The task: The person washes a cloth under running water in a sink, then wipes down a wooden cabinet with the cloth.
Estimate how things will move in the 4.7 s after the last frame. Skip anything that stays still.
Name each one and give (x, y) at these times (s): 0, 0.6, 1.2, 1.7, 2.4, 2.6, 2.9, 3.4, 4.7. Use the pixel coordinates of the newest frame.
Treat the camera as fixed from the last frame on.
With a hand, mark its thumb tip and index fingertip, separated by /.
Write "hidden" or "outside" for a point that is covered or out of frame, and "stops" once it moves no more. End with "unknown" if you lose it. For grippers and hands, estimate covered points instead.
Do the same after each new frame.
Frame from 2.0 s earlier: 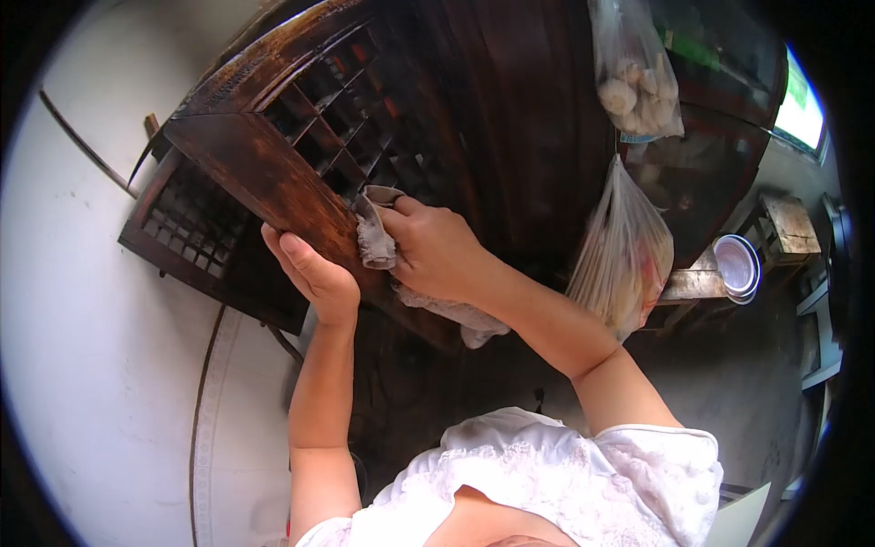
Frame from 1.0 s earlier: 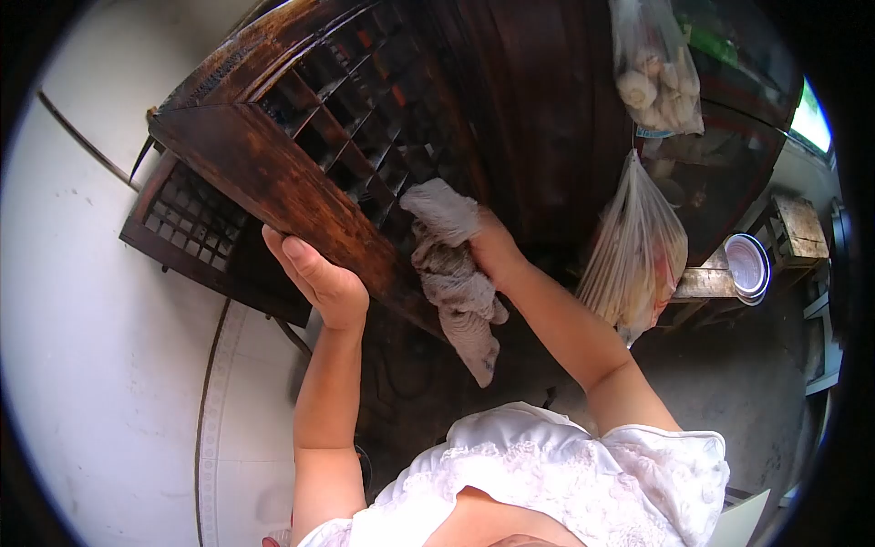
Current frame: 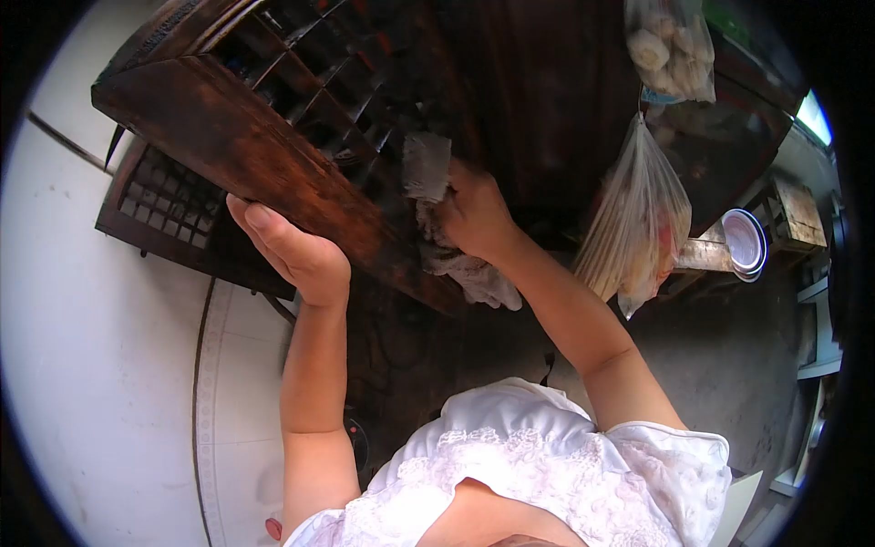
grey cleaning cloth: (435, 219) (441, 238) (452, 267) (442, 218) (459, 283) (436, 237) (469, 251) (460, 221) (480, 202)
dark wooden lattice cabinet door: (325, 120) (323, 124) (316, 112) (319, 132) (342, 127) (335, 121) (332, 123) (341, 116) (343, 91)
left hand: (247, 212)/(253, 152) (256, 209)/(253, 154) (264, 210)/(270, 162) (274, 214)/(269, 156) (259, 213)/(253, 159) (283, 216)/(267, 161) (285, 221)/(265, 163) (268, 227)/(250, 159) (271, 225)/(262, 164)
right hand: (438, 190)/(428, 168) (440, 201)/(420, 184) (452, 231)/(441, 199) (448, 248)/(446, 231) (431, 250)/(418, 234) (456, 259)/(434, 238) (475, 224)/(454, 184) (465, 193)/(446, 177) (466, 143)/(446, 126)

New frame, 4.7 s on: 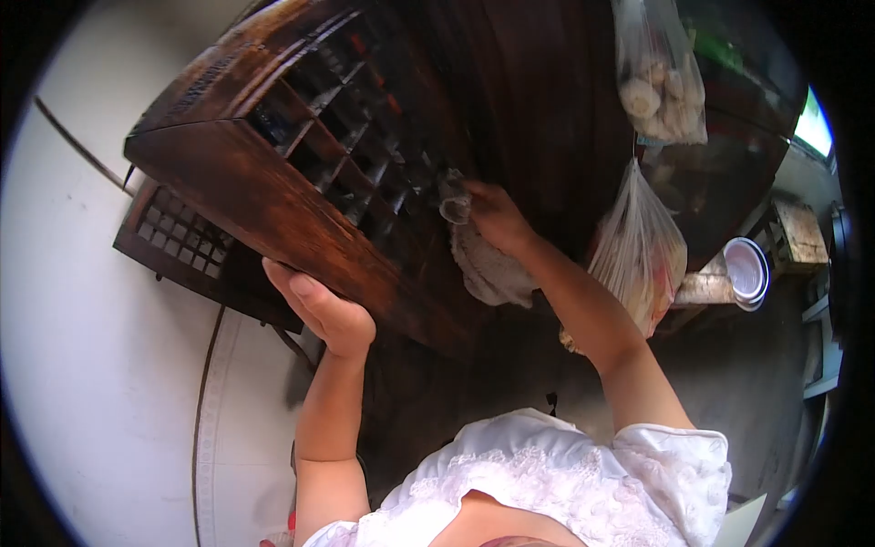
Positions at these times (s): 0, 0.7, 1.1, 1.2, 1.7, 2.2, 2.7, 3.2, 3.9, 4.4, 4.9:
grey cleaning cloth: (479, 253) (487, 279) (555, 384) (557, 384) (454, 427) (372, 377) (441, 219) (468, 224) (517, 273) (491, 276) (505, 264)
dark wooden lattice cabinet door: (349, 171) (363, 207) (426, 249) (426, 249) (426, 249) (426, 249) (407, 149) (478, 131) (515, 144) (543, 156) (547, 149)
left hand: (287, 281)/(278, 221) (355, 289)/(339, 235) (525, 412)/(469, 379) (556, 426)/(514, 386) (360, 405)/(352, 386) (352, 329)/(366, 309) (426, 179)/(447, 157) (454, 170)/(473, 148) (524, 235)/(537, 211) (499, 227)/(495, 212) (553, 285)/(542, 247)
right hand: (467, 197)/(448, 180) (480, 250)/(473, 231) (576, 314)/(540, 284) (579, 324)/(541, 296) (498, 416)/(507, 400) (536, 300)/(553, 216) (450, 295)/(518, 191) (499, 285)/(573, 186) (540, 273)/(571, 191) (571, 256)/(594, 190) (569, 260)/(592, 203)

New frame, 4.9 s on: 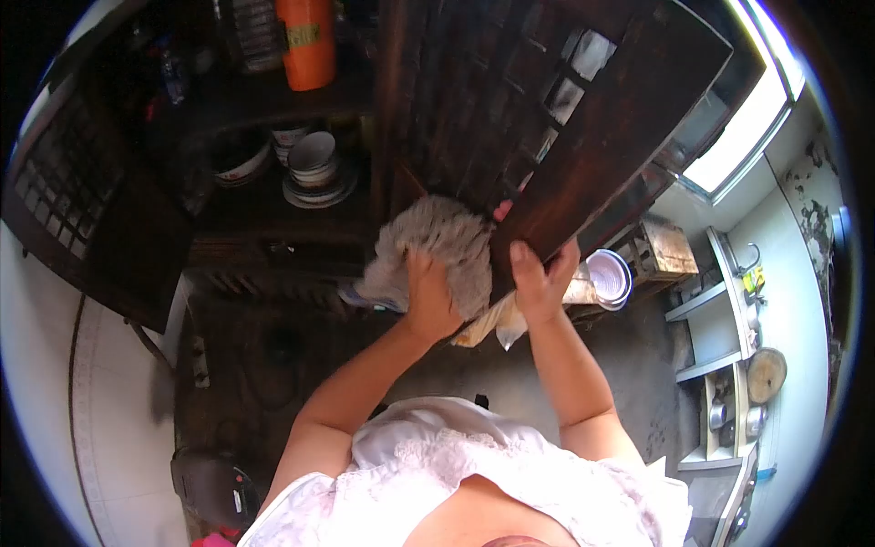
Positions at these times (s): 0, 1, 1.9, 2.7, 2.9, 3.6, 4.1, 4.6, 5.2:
grey cleaning cloth: (431, 249) (388, 198) (385, 202) (430, 215) (410, 118) (358, 126) (403, 219) (410, 263) (435, 148)
dark wooden lattice cabinet door: (526, 144) (525, 128) (519, 148) (534, 131) (537, 127) (496, 121) (493, 149) (490, 148) (522, 165)
left hand: (478, 271)/(471, 235) (406, 194)/(396, 161) (396, 186)/(396, 169) (446, 188)/(444, 153) (436, 46)/(415, 9) (381, 116)/(383, 80) (410, 240)/(426, 209) (428, 288)/(440, 253) (468, 194)/(490, 165)
right hand: (512, 245)/(531, 198) (512, 249)/(538, 197) (501, 255)/(532, 207) (511, 248)/(535, 206) (490, 259)/(522, 213) (457, 263)/(504, 208) (477, 258)/(510, 216) (485, 255)/(518, 215) (551, 276)/(527, 216)

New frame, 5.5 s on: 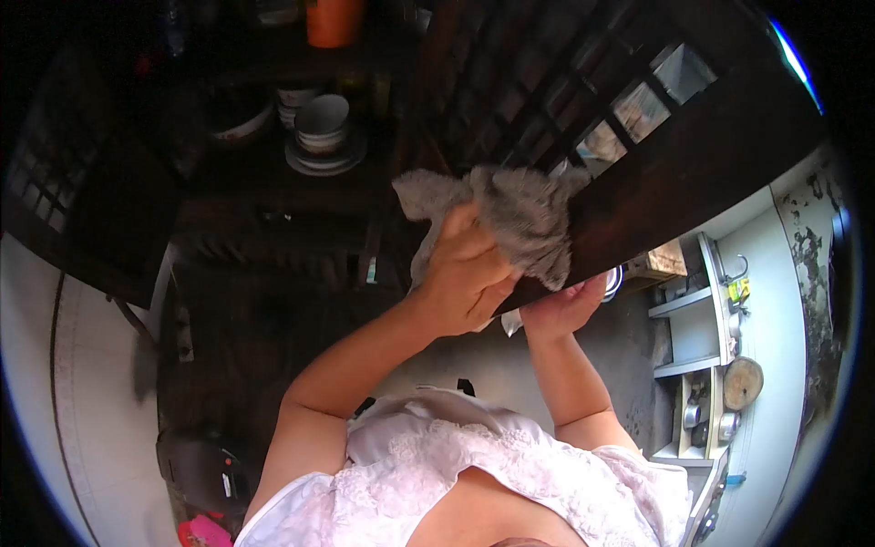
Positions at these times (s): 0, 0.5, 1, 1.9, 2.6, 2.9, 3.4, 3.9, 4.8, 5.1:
grey cleaning cloth: (503, 222) (673, 85) (473, 290) (381, 279) (409, 254) (430, 258) (412, 190) (409, 107) (376, 246) (400, 308)
dark wooden lattice cabinet door: (595, 137) (578, 133) (585, 156) (548, 167) (541, 151) (560, 144) (574, 161) (577, 144) (528, 173) (537, 170)
left hand: (514, 278)/(525, 256) (713, 206)/(736, 173) (518, 338)/(526, 314) (402, 269)/(401, 270) (442, 241)/(441, 229) (461, 262)/(459, 246) (426, 193)/(427, 178) outside (391, 240)/(384, 246) (422, 308)/(417, 321)
right hand: (602, 257)/(580, 212) (606, 252)/(581, 206) (632, 247)/(616, 203) (581, 249)/(563, 214) (591, 256)/(562, 221) (605, 262)/(575, 227) (621, 265)/(604, 235) (595, 254)/(583, 231) (562, 287)/(548, 242) (586, 270)/(567, 236)

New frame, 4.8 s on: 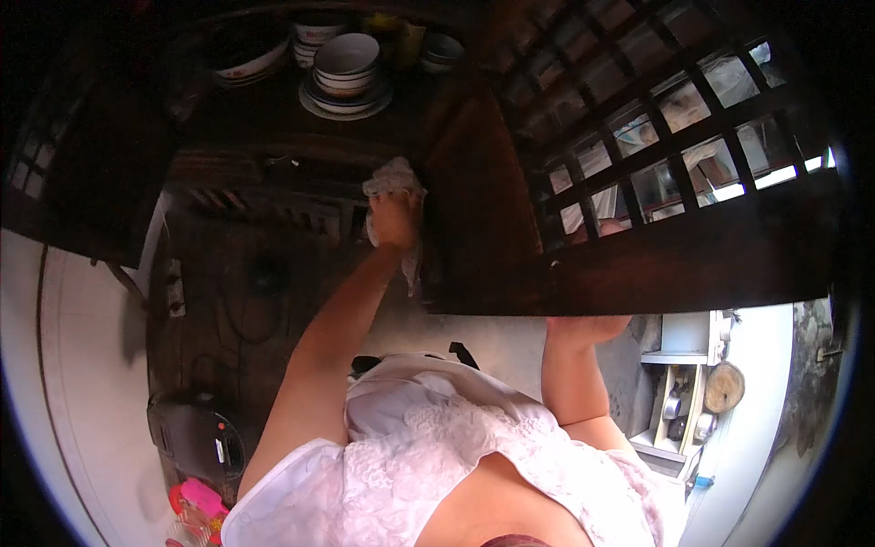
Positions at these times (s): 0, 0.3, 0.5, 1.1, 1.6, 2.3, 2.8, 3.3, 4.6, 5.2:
grey cleaning cloth: (395, 202) (420, 274) (482, 240) (410, 177) (436, 229) (617, 380) (658, 23) (470, 91) (436, 168) (367, 391)
dark wooden lattice cabinet door: (615, 164) (616, 159) (632, 161) (624, 148) (647, 121) (808, 149) outside (544, 35) (369, 3) outside
left hand: (413, 198)/(404, 203) (444, 276)/(437, 290) (500, 247)/(497, 245) (464, 134)/(470, 114) (440, 221)/(455, 224) (614, 496)/(641, 388) unknown
right hand: (622, 289)/(610, 237) (639, 272)/(626, 232) (639, 261)/(630, 225) (628, 268)/(621, 227) (529, 243)/(535, 214) (551, 356)/(618, 342) unknown

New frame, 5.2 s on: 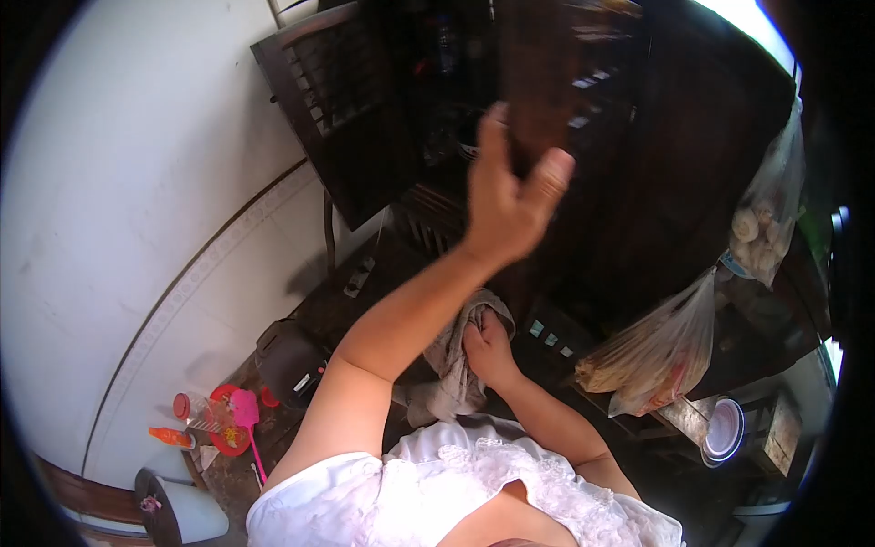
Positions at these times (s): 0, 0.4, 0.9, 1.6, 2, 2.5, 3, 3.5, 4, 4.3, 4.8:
grey cleaning cloth: (454, 356) (441, 255) (299, 19) (281, 51) (358, 14) (314, 110) (317, 106) (339, 172) (335, 80) (392, 129) (350, 173)
dark wooden lattice cabinet door: (561, 123) (659, 239) stops
dark wooden lattice cabinet door: (344, 109) (344, 109) (289, 94) (339, 49) (328, 58) (332, 53) (332, 54) (346, 56) (345, 61) (353, 63) (363, 64)
left hand: (566, 166)/(525, 113) (305, 114)/(276, 114) (299, 88)/(296, 86) (301, 104)/(293, 93) (288, 100)/(296, 91) (278, 112)/(300, 96) (269, 103)/(300, 96) (265, 104)/(299, 94) (266, 106)/(286, 93) (272, 104)/(306, 97) (274, 104)/(306, 95)
right hand: (468, 319)/(462, 309) (461, 235)/(464, 225) (267, 49)/(274, 36) (266, 45)/(271, 36) (340, 17)/(349, 2) (297, 116)/(307, 84) (299, 117)/(299, 97) (325, 177)/(324, 172) (372, 108)/(376, 100) (394, 144)/(399, 137) (334, 177)/(340, 161)

